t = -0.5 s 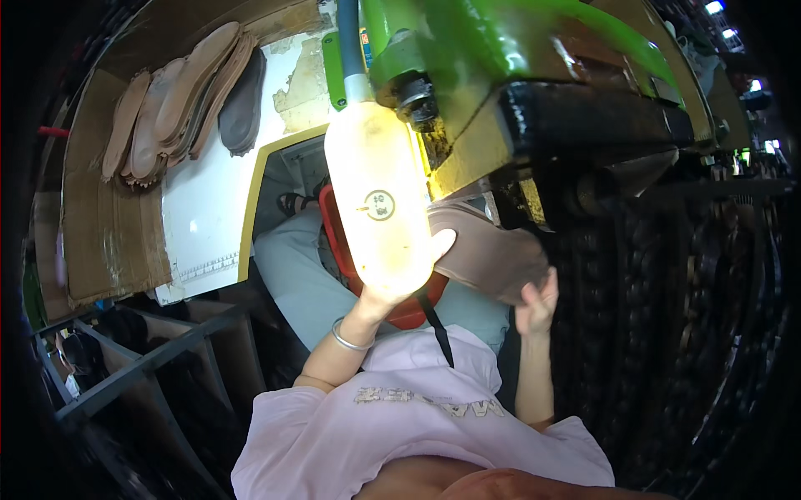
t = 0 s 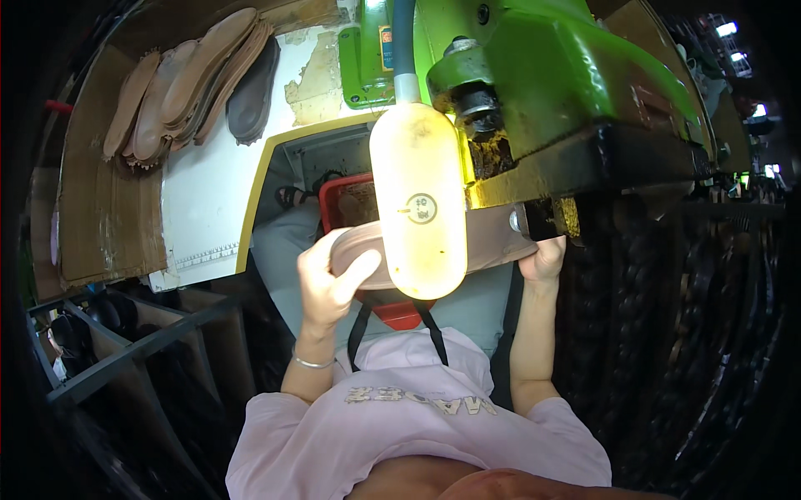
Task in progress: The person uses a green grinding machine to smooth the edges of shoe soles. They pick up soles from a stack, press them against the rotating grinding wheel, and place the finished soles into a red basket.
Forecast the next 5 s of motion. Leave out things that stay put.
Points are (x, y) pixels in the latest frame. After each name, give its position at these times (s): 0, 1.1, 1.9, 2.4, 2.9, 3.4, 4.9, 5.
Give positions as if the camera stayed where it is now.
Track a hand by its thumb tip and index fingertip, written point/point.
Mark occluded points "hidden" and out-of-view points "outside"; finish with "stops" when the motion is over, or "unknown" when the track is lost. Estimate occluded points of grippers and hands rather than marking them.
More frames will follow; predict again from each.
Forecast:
brown shoe sole: (468, 242) (458, 273) (473, 262) (464, 286) (494, 241) (397, 257) (607, 95) (603, 91)
dark grey shoe sole: (254, 91) (254, 91) (254, 91) (254, 91) (254, 91) (254, 91) (255, 95) (243, 122)
left hand: (370, 256)/(366, 232) (425, 256)/(420, 232) (458, 240)/(453, 218) (428, 244)/(432, 232) (433, 237)/(434, 211) (326, 257)/(320, 222) (259, 109)/(238, 101) (232, 152)/(223, 146)
right hand: (531, 225)/(535, 190) (497, 338)/(501, 322) (462, 310)/(457, 295) (481, 352)/(477, 334) (594, 204)/(587, 192) (513, 214)/(517, 186) (581, 111)/(602, 108) (579, 126)/(600, 120)

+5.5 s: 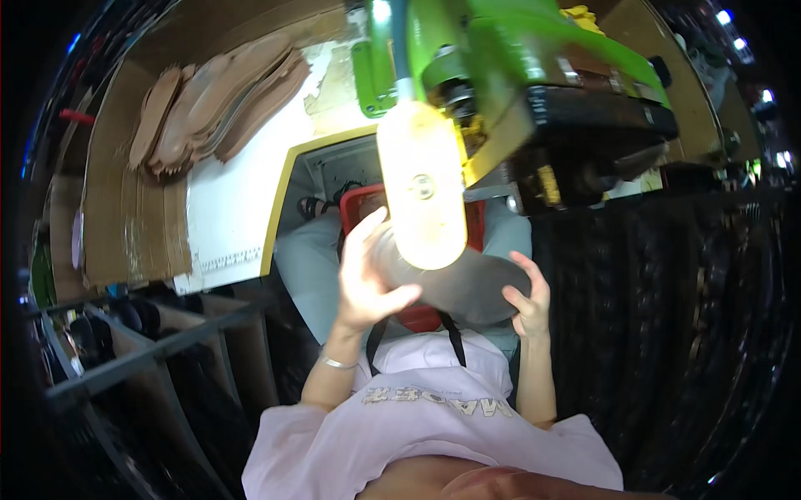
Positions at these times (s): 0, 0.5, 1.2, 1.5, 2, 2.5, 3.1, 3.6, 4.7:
dark grey shoe sole: (456, 281) (472, 265) (490, 229) (410, 249) (424, 287) (483, 273) (505, 245) (397, 248) (626, 162)
left hand: (419, 295)/(400, 235) (446, 233)/(440, 236) (443, 246)/(439, 212) (377, 265)/(371, 227) (391, 341)/(394, 309) (454, 228)/(454, 224) (439, 252)/(427, 218) (354, 266)/(346, 239) (290, 175)/(271, 158)
right hand: (502, 289)/(510, 254) (473, 325)/(477, 297) (582, 174)/(590, 158) (555, 189)/(548, 169) (459, 222)/(469, 177) (462, 336)/(465, 304) (591, 244)/(590, 230) (519, 210)/(515, 190) (664, 207)/(673, 185)

